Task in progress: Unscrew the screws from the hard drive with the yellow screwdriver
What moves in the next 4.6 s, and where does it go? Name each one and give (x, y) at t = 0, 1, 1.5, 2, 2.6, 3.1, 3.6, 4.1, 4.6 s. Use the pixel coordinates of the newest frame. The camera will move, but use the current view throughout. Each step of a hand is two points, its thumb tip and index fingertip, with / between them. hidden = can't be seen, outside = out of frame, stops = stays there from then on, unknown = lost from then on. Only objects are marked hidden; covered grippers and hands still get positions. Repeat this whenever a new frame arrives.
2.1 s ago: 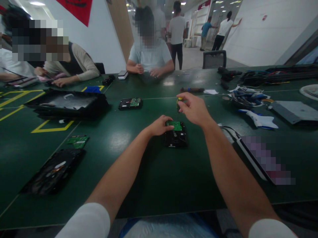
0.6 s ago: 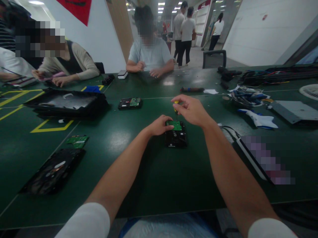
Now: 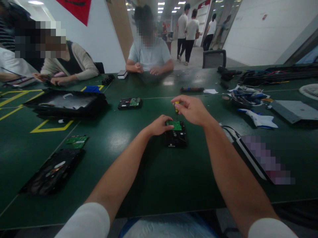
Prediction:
yellow and black screwdriver: (177, 110) (183, 108) (180, 107) stops
right hand: (175, 105)/(171, 103) (178, 99)/(178, 100) (180, 98)/(183, 96) (181, 101)/(179, 97) (183, 100)/(182, 97) stops

